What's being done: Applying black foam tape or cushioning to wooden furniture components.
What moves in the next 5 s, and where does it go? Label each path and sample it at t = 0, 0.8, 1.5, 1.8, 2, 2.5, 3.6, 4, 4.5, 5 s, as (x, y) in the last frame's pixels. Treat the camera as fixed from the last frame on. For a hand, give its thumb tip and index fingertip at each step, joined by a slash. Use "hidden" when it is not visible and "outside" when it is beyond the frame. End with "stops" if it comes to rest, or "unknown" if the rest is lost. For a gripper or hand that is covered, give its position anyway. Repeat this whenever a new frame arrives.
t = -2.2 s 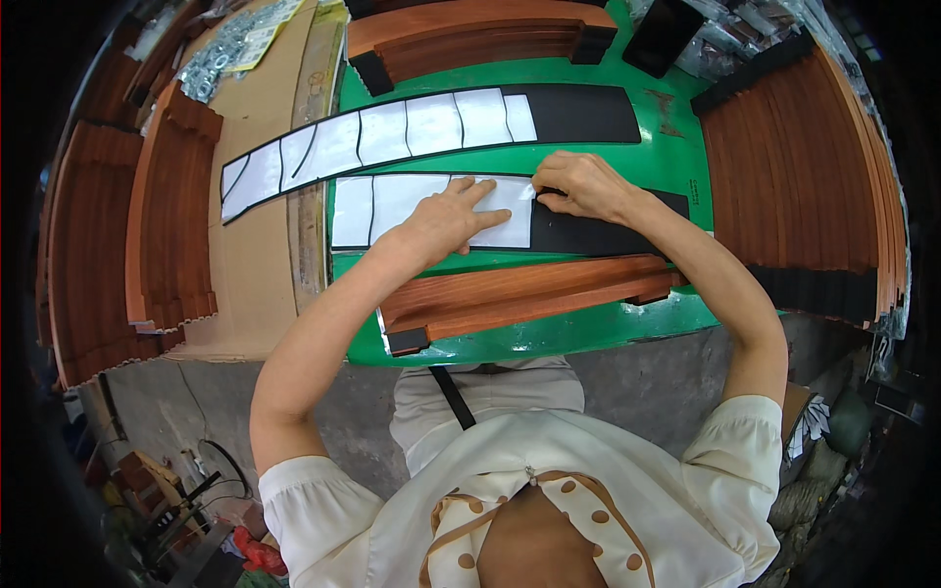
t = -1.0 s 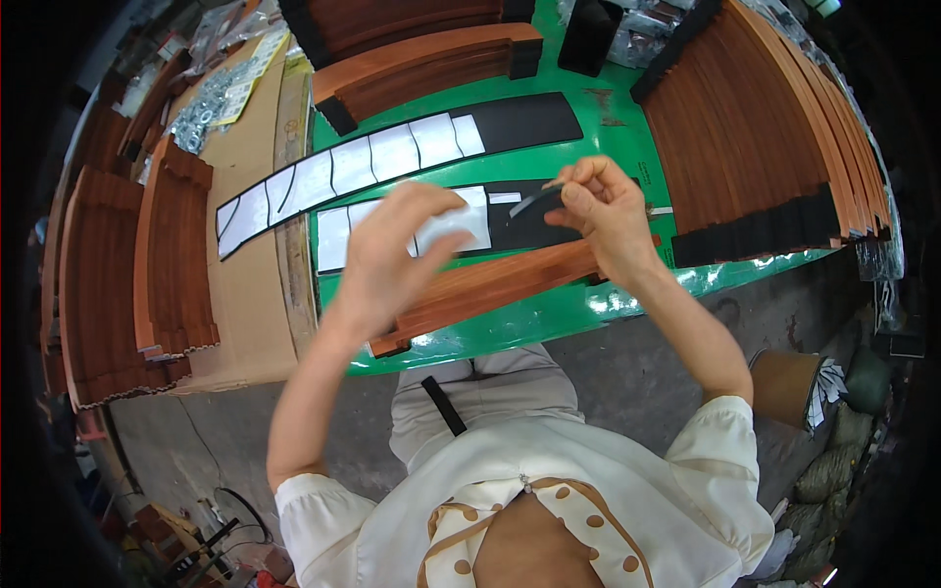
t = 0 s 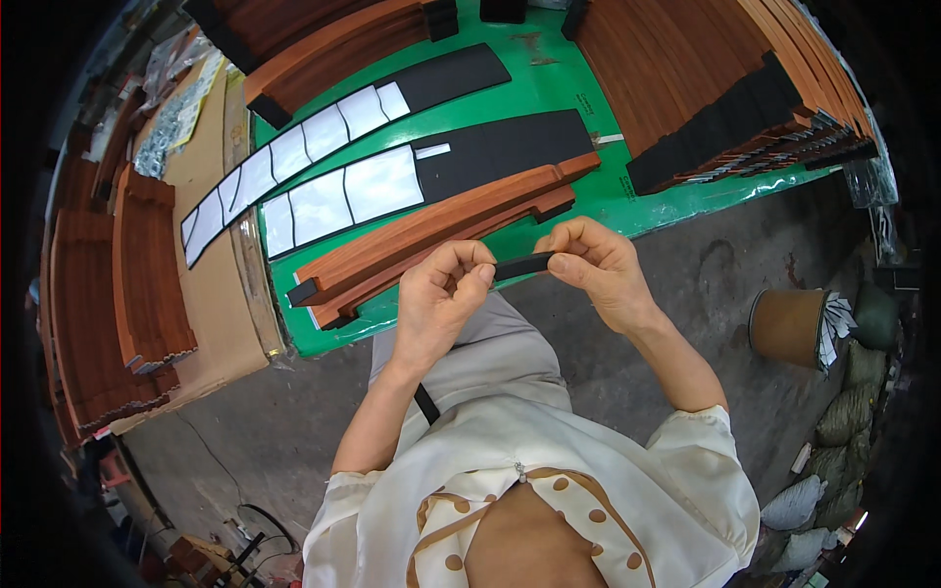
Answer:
black foam pad: (522, 266) (528, 272) (595, 240) (588, 194) (569, 180) (560, 179) stops
left hand: (487, 268)/(488, 265) (507, 269)/(507, 272) (471, 227)/(478, 195) (506, 220)/(504, 185) (541, 199)/(534, 177) stops
right hand: (552, 266)/(545, 252) (557, 281)/(554, 263) (610, 252)/(611, 228) (607, 203)/(602, 181) (590, 185)/(583, 165) (581, 183)/(572, 165) stops

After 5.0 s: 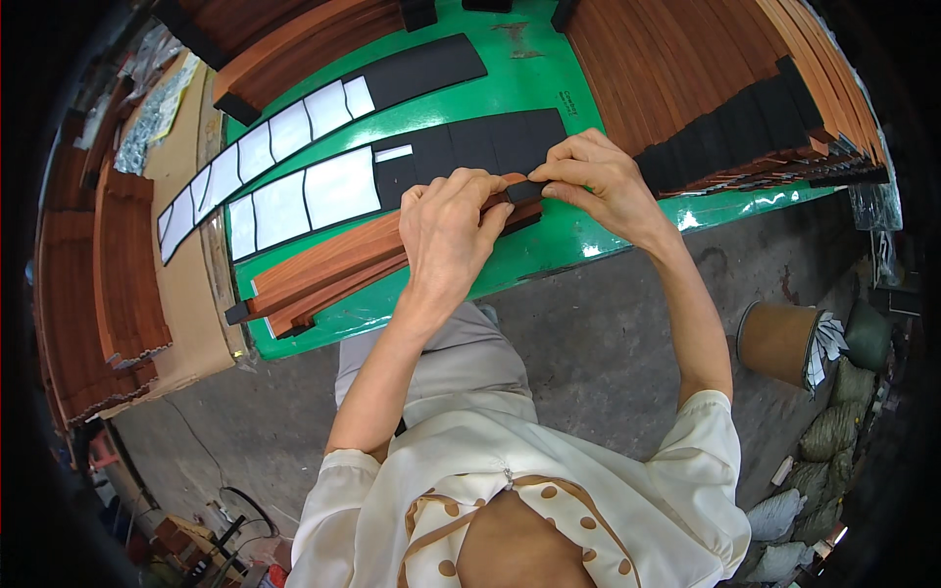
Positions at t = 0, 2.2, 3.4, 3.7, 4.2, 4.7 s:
reddish-brown notched wooden board: (394, 243) (361, 257) (346, 253) (346, 253) hidden hidden
reddish-brown notched wooden board: (104, 262) (104, 262) (100, 269) (131, 233) (371, 245) (361, 248)
black foam pad: (523, 191) (529, 210) hidden hidden hidden hidden
left hand: (504, 209)/(496, 190) (255, 323)/(261, 310) (104, 325)/(97, 319) (130, 350)/(143, 314) (276, 306)/(288, 287) (246, 257)/(261, 224)
right hand: (547, 197)/(538, 176) (595, 174)/(581, 169) (544, 197)/(533, 188) (404, 246)/(374, 242) (415, 230)/(382, 219) (399, 174)/(368, 136)

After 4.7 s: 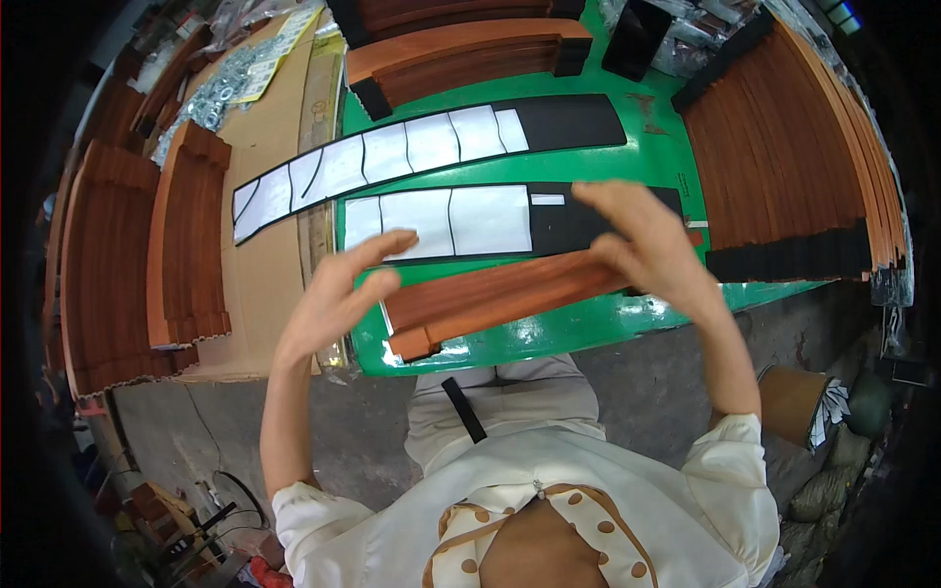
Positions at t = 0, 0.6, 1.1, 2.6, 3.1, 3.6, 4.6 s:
reddish-brown notched wooden board: (541, 293) (541, 293) (541, 293) (557, 277) stops
black foam pad: hidden (509, 109) (504, 89) (399, 348) (398, 347) (398, 347) (413, 347)
left hand: (411, 276)/(415, 240) (498, 204)/(506, 170) (483, 158)/(482, 139) (416, 342)/(400, 317) (414, 341)/(400, 318) (415, 341)/(401, 318) (391, 347)/(386, 322)
right hand: (590, 236)/(575, 194) (521, 116)/(517, 113) (512, 91)/(509, 92) (440, 334)/(422, 319) (437, 333)/(419, 318) (436, 331)/(418, 318) (486, 311)/(468, 288)

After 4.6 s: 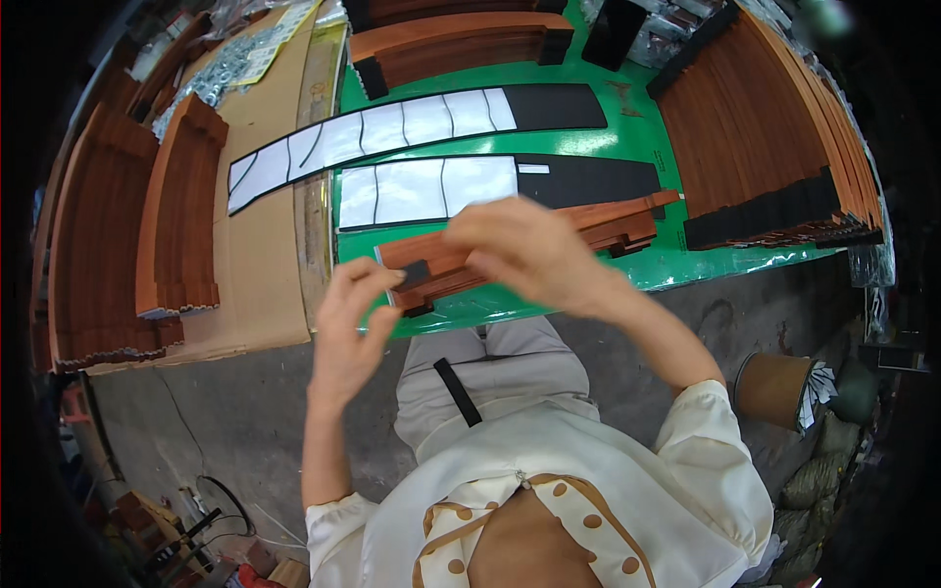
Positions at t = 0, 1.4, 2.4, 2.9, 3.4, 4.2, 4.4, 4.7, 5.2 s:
black foam pad: (413, 273) (425, 274) (425, 274) (423, 270) (457, 269) stops
black foam pad: hidden (586, 159) (649, 296) (672, 220) (637, 206) stops
left hand: (385, 296)/(381, 268) (568, 170)/(563, 159) (628, 303)/(657, 270) (567, 243)/(572, 211) (621, 220)/(619, 203) stops
right hand: (481, 251)/(464, 226) (593, 169)/(604, 164) (658, 311)/(648, 288) (678, 233)/(677, 211) (651, 215)/(646, 199) stops

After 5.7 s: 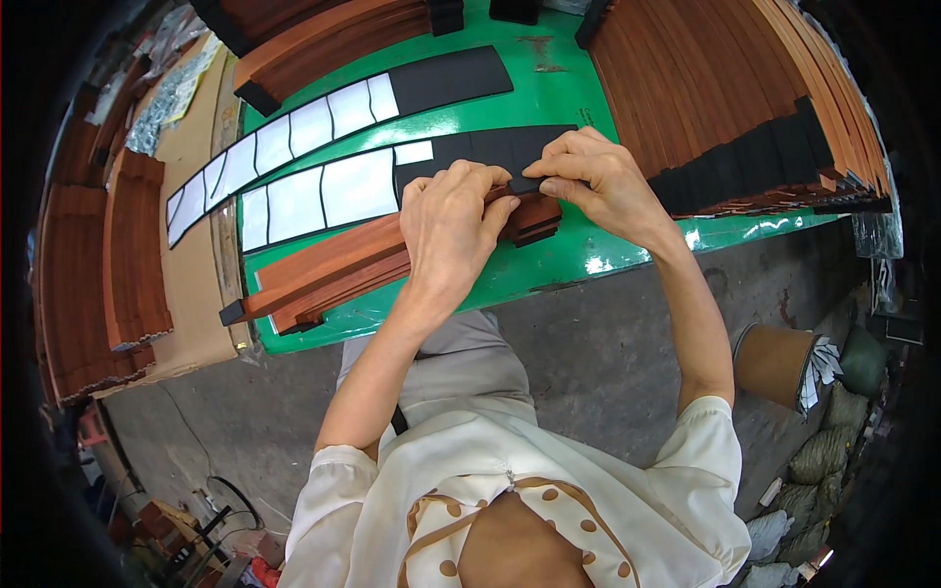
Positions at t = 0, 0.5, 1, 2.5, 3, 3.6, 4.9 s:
reddish-brown notched wooden board: (393, 243) (395, 241) (397, 241) (387, 248) (392, 224) (401, 237) (286, 266)
reddish-brown notched wooden board: (113, 245) (113, 245) (113, 245) (113, 245) (113, 245) (113, 245) (369, 262)
black foam pad: (232, 313) (235, 310) (239, 310) (222, 323) (221, 324) (259, 348) hidden
black foam pad: (522, 184) (523, 184) (525, 187) (534, 178) (538, 173) (533, 220) hidden
left hand: (510, 203)/(500, 183) (508, 204)/(500, 182) (513, 199)/(499, 184) (493, 213)/(534, 184) (237, 317)/(225, 294) (294, 335)/(287, 327) (281, 331)/(293, 288)
right hand: (544, 189)/(532, 173) (544, 189)/(533, 174) (543, 192)/(533, 176) (564, 170)/(555, 156) (549, 170)/(556, 156) (580, 216)/(583, 188) (403, 250)/(369, 234)

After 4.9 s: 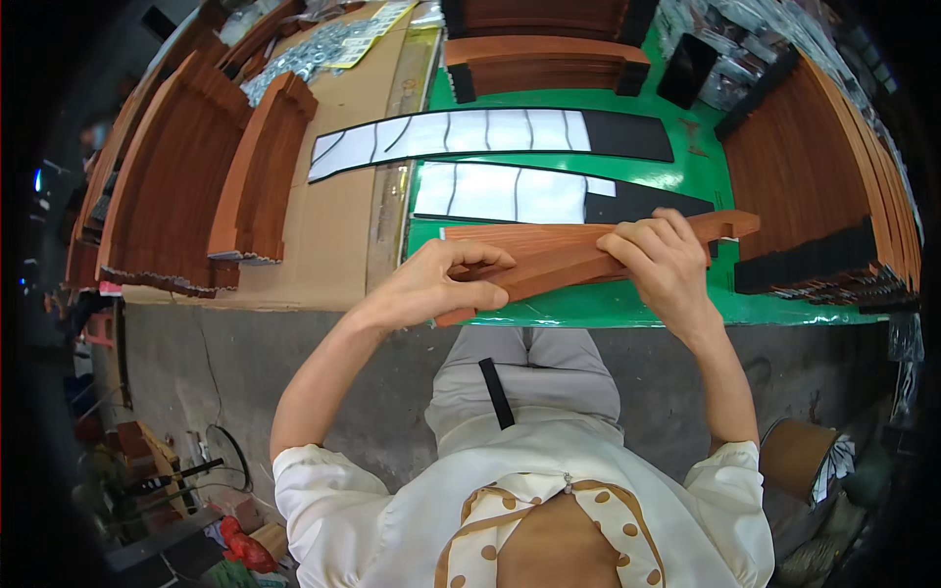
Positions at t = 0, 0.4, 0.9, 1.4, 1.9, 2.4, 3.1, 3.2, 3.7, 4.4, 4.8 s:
reddish-brown notched wooden board: (595, 259) (596, 244) (593, 247) (593, 247) (593, 247) (593, 247) (593, 247) (593, 247) (593, 247) (575, 252) (596, 254)
black foam pad: hidden hidden (599, 205) (592, 212) (592, 211) (614, 145) (571, 262) (558, 281) (521, 337) (664, 177) (723, 239)
left hand: (498, 291)/(500, 259) (488, 278)/(487, 236) (523, 214)/(547, 200) (541, 250)/(567, 238) (543, 246)/(568, 236) (550, 179)/(563, 159) (532, 273)/(539, 258) (524, 289)/(527, 279) (508, 345)/(500, 329) (543, 290)/(558, 264) (538, 273)/(556, 238)
right hand: (615, 259)/(606, 236) (608, 265)/(598, 223) (612, 209)/(598, 195) (604, 218)/(586, 209) (604, 218)/(590, 207) (628, 139)/(626, 145) (603, 245)/(590, 252) (602, 265)/(581, 264) (553, 342)/(538, 320) (665, 202)/(665, 174) (727, 252)/(728, 229)

